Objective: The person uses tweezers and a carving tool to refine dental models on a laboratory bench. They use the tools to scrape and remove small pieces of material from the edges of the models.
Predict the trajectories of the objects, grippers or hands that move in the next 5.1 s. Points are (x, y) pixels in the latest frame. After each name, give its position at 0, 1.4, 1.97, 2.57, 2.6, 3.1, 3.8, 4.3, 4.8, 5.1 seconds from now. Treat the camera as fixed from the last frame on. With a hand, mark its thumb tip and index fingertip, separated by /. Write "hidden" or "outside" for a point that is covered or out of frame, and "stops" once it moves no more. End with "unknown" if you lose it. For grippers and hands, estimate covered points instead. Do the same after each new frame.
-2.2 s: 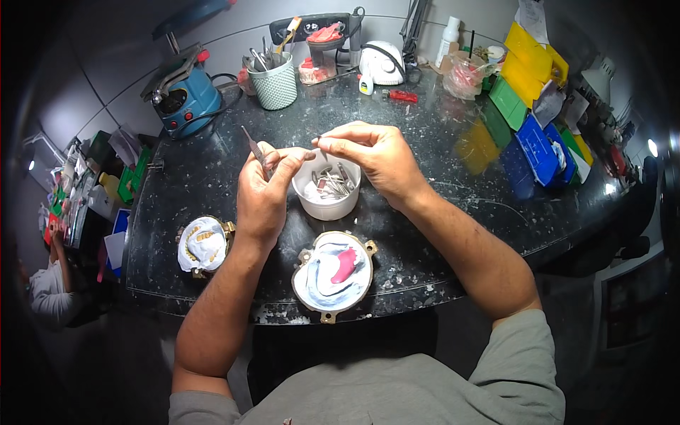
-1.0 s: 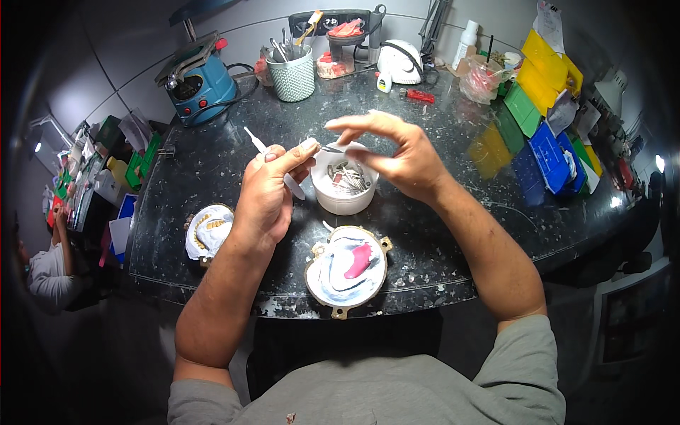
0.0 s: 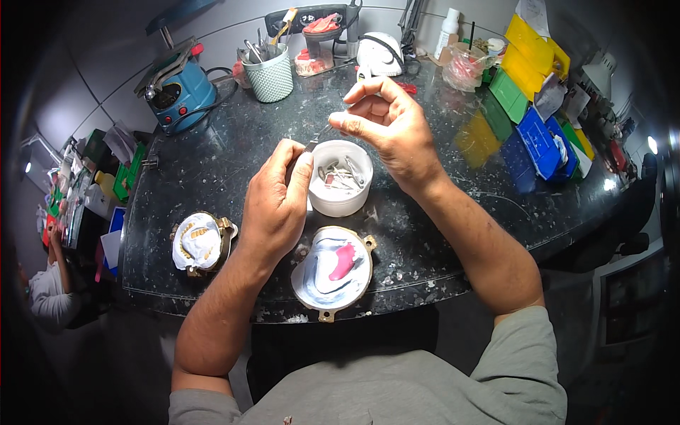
brass dental flask with white plaster and pink patch: (333, 270) (333, 270) (333, 270) (333, 270) (333, 270) (335, 251) (331, 207) (328, 210) (302, 200) (297, 196)
metal scalpel handle (carving tool): (297, 161) (294, 165) (316, 126) (419, 89) (424, 90) (418, 102) (401, 150) (398, 167) (380, 211) (383, 222)
white plastic tub of dental bits: (340, 178) (340, 178) (340, 178) (286, 129) stops
left hand: (307, 156)/(309, 165) (308, 156)/(310, 163) (323, 151)/(313, 132) (333, 138)/(269, 95) (339, 143)/(272, 94) (322, 297)/(323, 207) (290, 250)/(329, 171) (329, 268)/(329, 160) (318, 249)/(288, 155) (318, 236)/(282, 158)
right hand: (333, 120)/(346, 96) (339, 115)/(332, 110) (331, 126)/(322, 122) (417, 81)/(407, 73) (419, 81)/(408, 74) (396, 88)/(380, 94) (367, 149)/(356, 136) (360, 175)/(349, 155) (341, 212)/(330, 195) (340, 221)/(337, 205)

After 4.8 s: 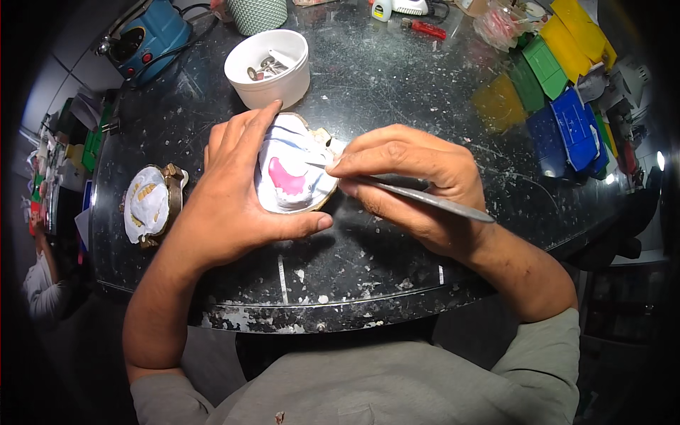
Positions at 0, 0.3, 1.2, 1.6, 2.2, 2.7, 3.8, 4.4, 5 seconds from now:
brass dental flask with white plaster and pink patch: (294, 166) (287, 160) (281, 147) (282, 146) (298, 171) (305, 176) (319, 196) (324, 199) (328, 204)
metal scalpel handle (carving tool): (409, 193) (414, 212) (398, 237) (395, 234) (404, 236) (414, 238) (430, 219) (425, 227) (432, 232)
left hand: (314, 229)/(276, 101) (315, 212)/(268, 105) (303, 191)/(252, 81) (304, 192)/(255, 80) (297, 221)/(288, 110) (292, 225)/(307, 108) (322, 222)/(346, 127) (326, 225)/(349, 132) (329, 223)/(352, 140)
right hand: (352, 189)/(338, 166) (350, 204)/(348, 182) (342, 215)/(338, 199) (348, 211)/(342, 196) (350, 229)/(344, 208) (353, 237)/(352, 208) (369, 231)/(364, 209) (372, 234)/(361, 212) (378, 238)/(377, 218)

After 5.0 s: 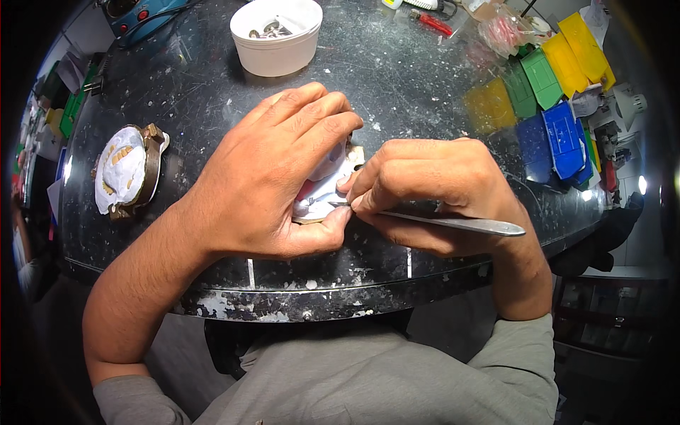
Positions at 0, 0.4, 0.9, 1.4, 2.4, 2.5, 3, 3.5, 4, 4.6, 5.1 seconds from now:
brass dental flask with white plaster and pink patch: (324, 181) (323, 189) (319, 200) (321, 206) (310, 188) (303, 178) (311, 175) (312, 177) (313, 179) (306, 186) (311, 191)
metal scalpel handle (carving tool): (433, 220) (441, 228) (439, 221) (441, 237) (460, 198) (445, 202) (416, 229) (414, 228) (418, 224) (426, 210) (416, 242)
left hand: (319, 203)/(355, 116) (316, 221)/(365, 136) (303, 243)/(370, 154) (326, 231)/(374, 154) (297, 230)/(371, 99) (283, 241)/(332, 90) (305, 233)/(333, 106) (305, 236)/(333, 108) (295, 230)/(339, 112) (283, 228)/(340, 113) (288, 273)/(329, 119)
right hand: (374, 222)/(378, 201) (378, 229)/(382, 208) (371, 232)/(374, 224) (372, 243)/(385, 233) (397, 207)/(393, 188) (374, 203)/(368, 182) (348, 234)/(352, 221) (348, 238)/(351, 222) (351, 232)/(360, 219) (359, 228)/(359, 209) (341, 237)/(345, 226)

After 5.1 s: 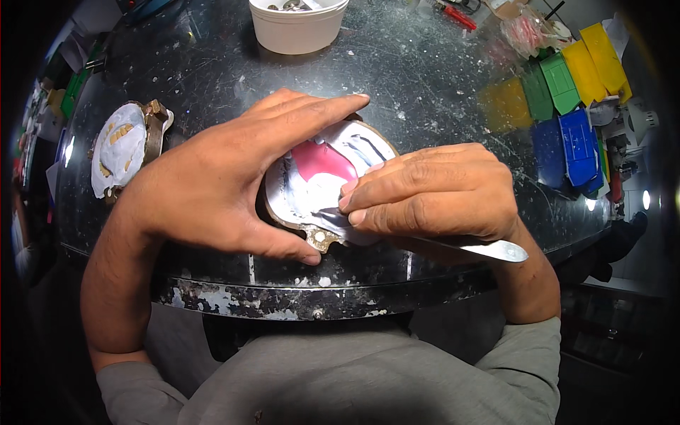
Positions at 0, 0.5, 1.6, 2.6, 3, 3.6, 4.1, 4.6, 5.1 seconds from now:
brass dental flask with white plaster and pink patch: (329, 181) (335, 182) (338, 180) (341, 180) (341, 180) (346, 180) (352, 178) stops
metal scalpel handle (carving tool): (441, 242) (444, 244) (450, 268) (439, 254) (430, 267) (422, 282) (451, 257) (456, 267) (447, 276)
left hand: (299, 267)/(353, 104) (317, 241)/(363, 111) (334, 236)/(363, 119) (335, 219)/(358, 117) (336, 221)/(358, 117) (320, 212)/(356, 113) (332, 212)/(340, 106) (332, 212)/(349, 114) (336, 210)/(355, 114)
right hand: (362, 233)/(366, 221) (363, 232)/(367, 224) (360, 228)/(367, 220) (365, 225)/(370, 214) (357, 233)/(361, 219) (357, 235)/(363, 217) (378, 227)/(388, 216) (381, 229)/(385, 217) (378, 233)/(380, 215)

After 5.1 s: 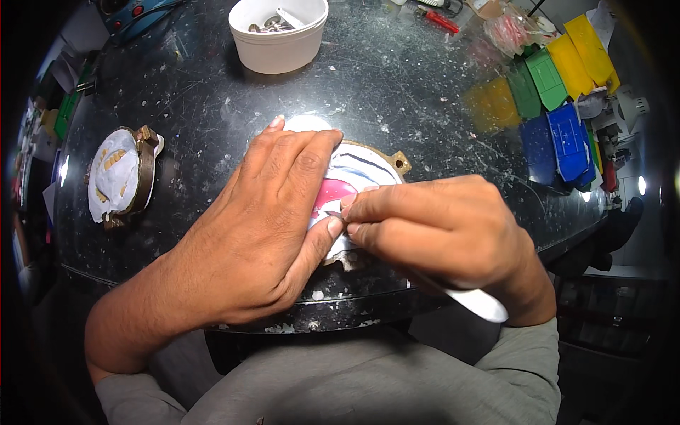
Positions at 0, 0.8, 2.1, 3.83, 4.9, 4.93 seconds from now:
brass dental flask with white plaster and pink patch: (342, 195) (344, 196) (347, 199) (350, 212) (345, 213) (345, 214)
metal scalpel handle (carving tool): (436, 284) (431, 294) (448, 257) (456, 253) (462, 266) (462, 266)
left hand: (325, 225)/(338, 130) (325, 219)/(338, 130) (336, 226)/(343, 135) (354, 283)/(344, 139) (322, 275)/(348, 144) (322, 275)/(349, 144)
right hand: (367, 246)/(366, 229) (358, 243)/(373, 236) (377, 231)/(391, 223) (389, 239)/(398, 226) (393, 248)/(402, 230) (393, 248)/(402, 230)

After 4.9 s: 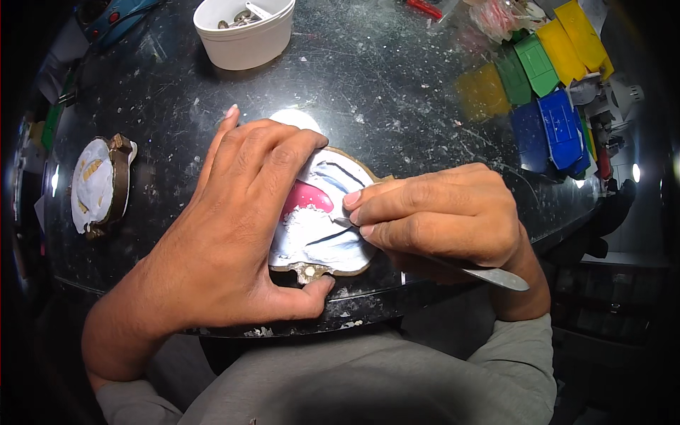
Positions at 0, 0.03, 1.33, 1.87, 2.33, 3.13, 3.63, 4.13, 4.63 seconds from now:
brass dental flask with white plaster and pink patch: (320, 211) (319, 212) (300, 234) (310, 227) (311, 224) (311, 227) (314, 228) (317, 232) (315, 238)
metal scalpel handle (carving tool): (446, 265) (446, 265) (450, 287) (449, 286) (440, 301) (448, 297) (452, 312) (447, 297) (438, 286)
left hand: (301, 276)/(318, 138) (301, 275)/(319, 138) (296, 291)/(328, 136) (315, 259)/(333, 139) (318, 257)/(331, 146) (310, 261)/(338, 154) (315, 256)/(338, 162) (307, 255)/(339, 166) (308, 267)/(349, 174)
right hand: (370, 247)/(378, 227) (370, 247)/(378, 228) (351, 264)/(352, 249) (347, 266)/(349, 250) (346, 270)/(355, 256) (350, 269)/(358, 256) (351, 275)/(361, 263) (358, 272)/(369, 250) (348, 277)/(354, 260)

